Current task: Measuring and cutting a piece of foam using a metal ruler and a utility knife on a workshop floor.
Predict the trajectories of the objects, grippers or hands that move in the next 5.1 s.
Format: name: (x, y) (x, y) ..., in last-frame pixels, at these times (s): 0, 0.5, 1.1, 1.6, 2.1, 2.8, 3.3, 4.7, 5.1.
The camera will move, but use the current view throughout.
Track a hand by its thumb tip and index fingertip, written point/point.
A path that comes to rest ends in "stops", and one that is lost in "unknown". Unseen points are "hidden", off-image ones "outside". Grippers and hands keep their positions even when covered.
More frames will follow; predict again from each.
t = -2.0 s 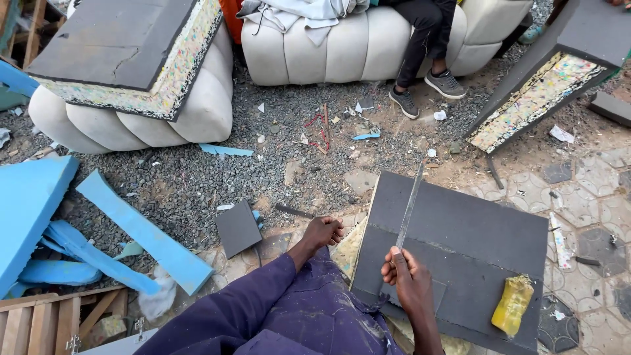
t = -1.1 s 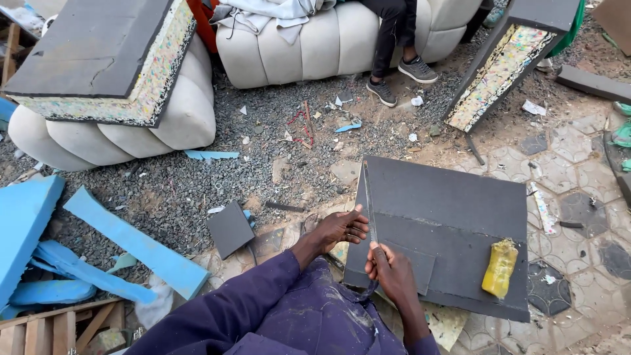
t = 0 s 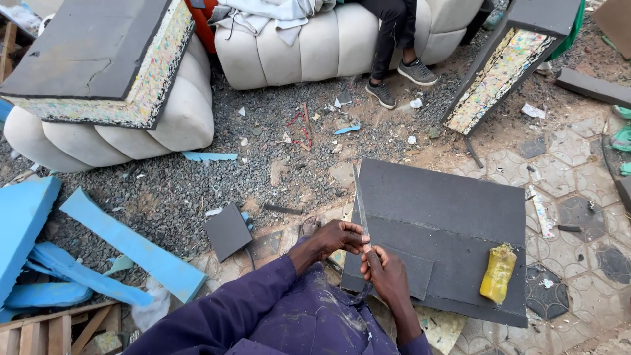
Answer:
long thin metal blade: (361, 207) (369, 208) (366, 209) (367, 208) (364, 207) (364, 210) (363, 211) (373, 221) (429, 193)
left hand: (368, 241)/(364, 236) (366, 239)/(366, 240) (370, 240)/(367, 242) (369, 239)/(368, 241) (367, 237)/(364, 241) (367, 242)/(364, 241) stops
right hand: (367, 249)/(361, 263) (372, 246)/(366, 263) (371, 248)/(365, 264) (372, 247)/(367, 263) (369, 245)/(364, 262) (367, 250)/(363, 265) (369, 249)/(363, 265) (382, 250)/(374, 264) (421, 240)/(407, 247)

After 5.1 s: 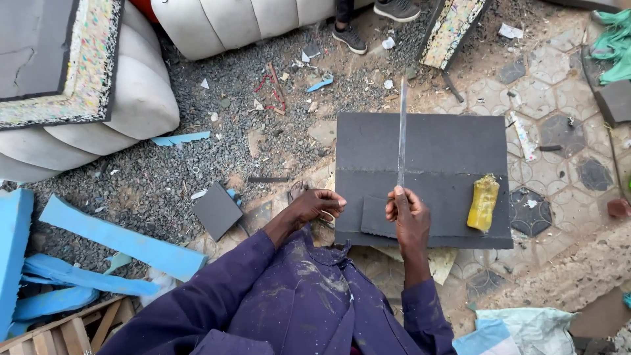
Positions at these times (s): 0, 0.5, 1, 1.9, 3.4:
long thin metal blade: (402, 138) (375, 146) (346, 110) (362, 165) (484, 190)
large grey-faced speckled foam block: (424, 177) (424, 177) (424, 177) (412, 159) (442, 149)
left hand: (345, 203)/(343, 203) (316, 177)/(318, 182) (309, 155)/(312, 160) (346, 145)/(331, 150) (357, 200)/(352, 208)
right hand: (399, 188)/(388, 197) (380, 184)/(371, 194) (350, 132)/(346, 143) (366, 181)/(360, 190) (456, 225)/(445, 224)

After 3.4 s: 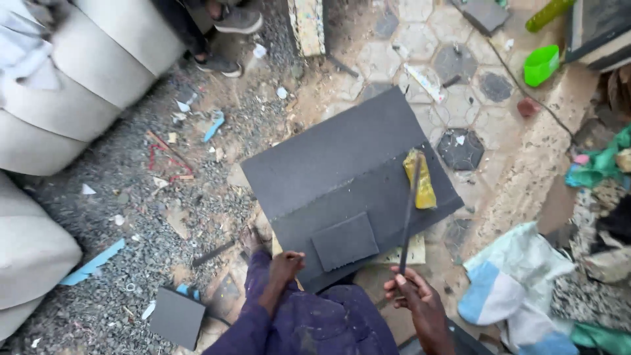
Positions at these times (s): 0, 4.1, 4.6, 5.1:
long thin metal blade: (410, 215) hidden (415, 165) (401, 173)
yellow plastic glue bottle: (420, 179) (420, 179) (420, 179) (393, 194)
left hand: (303, 254)/(303, 262) (262, 211)/(255, 208) (256, 194)/(252, 206) (235, 190)/(234, 199)

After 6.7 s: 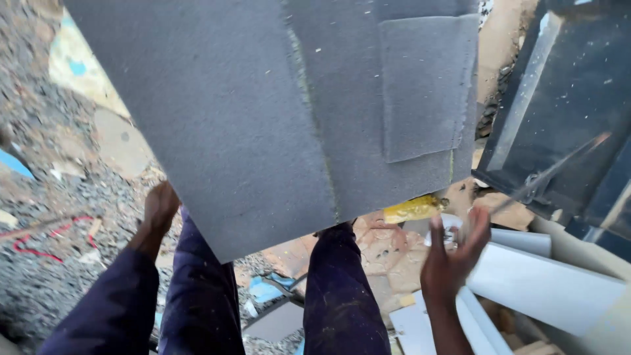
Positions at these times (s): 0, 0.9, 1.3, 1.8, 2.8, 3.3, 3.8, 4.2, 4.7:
long thin metal blade: (547, 175) (434, 83) (350, 15) outside hidden hidden hidden hidden outside
large grey-faced speckled foam block: (286, 113) (301, 102) (312, 102) outside outside (192, 73) outside outside outside
small dark grey foam square: (427, 87) (521, 68) hidden hidden hidden hidden hidden hidden (444, 86)
left hand: (176, 194)/(177, 198) (172, 161)/(191, 171) (186, 176)/(207, 185) (222, 193)/(260, 226) (487, 165)/(489, 128) (423, 242)/(397, 205) outside outside (190, 267)/(142, 234)
right hand: (437, 222)/(482, 206) outside (315, 141)/(348, 101) outside unknown

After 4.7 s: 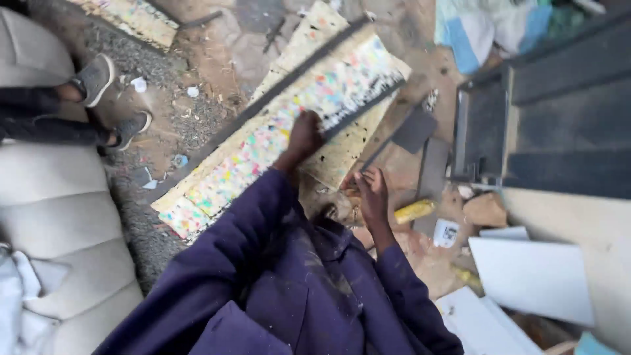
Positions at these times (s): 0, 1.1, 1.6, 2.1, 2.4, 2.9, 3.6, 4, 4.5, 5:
long thin metal blade: (386, 141) (339, 114) (395, 61) (402, 48) (401, 45) (399, 42) (378, 60) (389, 36) (395, 29) (378, 62)
large grey-faced speckled foam block: (276, 133) (274, 106) (279, 97) (285, 95) (283, 94) (281, 94) (281, 95) (278, 97) stops
left hand: (325, 135)/(319, 122) (299, 107)/(298, 93) (298, 103)/(314, 82) (300, 101)/(315, 81) (298, 101)/(313, 81) (297, 99)/(312, 81) (299, 102)/(313, 83) (298, 103)/(312, 84) (300, 105)/(314, 85) (299, 109)/(312, 91)
right hand: (358, 174)/(366, 169) (308, 151)/(307, 147) (362, 95)/(359, 93) (373, 80)/(369, 79) (371, 78)/(366, 77) (368, 77)/(362, 76) (353, 94)/(348, 96) (365, 78)/(360, 82) (375, 76)/(370, 77) (361, 102)/(354, 104)

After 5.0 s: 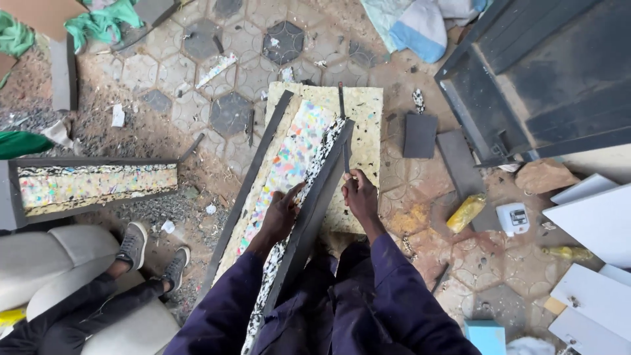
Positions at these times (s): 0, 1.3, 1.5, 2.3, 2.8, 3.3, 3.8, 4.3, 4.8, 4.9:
long thin metal blade: (344, 131) (343, 119) (333, 92) (332, 104) (326, 92) (330, 108) (345, 141) (337, 148) hidden hidden
large grey-faced speckled foam block: (278, 207) (290, 180) (286, 175) (270, 185) (263, 191) (257, 195) (256, 211) (271, 208) (296, 229) (302, 234)
left hand: (298, 206)/(302, 183) (330, 124)/(325, 135) (331, 122)/(329, 136) (330, 114)/(334, 128) (327, 115)/(332, 127) (324, 115)/(331, 128) (326, 116)/(331, 126) (219, 178)/(218, 188) (270, 180)/(271, 202) (285, 180)/(286, 206)
right hand: (348, 174)/(343, 177) (353, 166)/(349, 170) (350, 142)/(345, 146) (352, 151)/(349, 157) (349, 137)/(345, 143) (352, 144)/(350, 151) (368, 180)/(366, 183) (344, 187)/(347, 190) (356, 188)/(357, 196) (369, 190)/(370, 197)

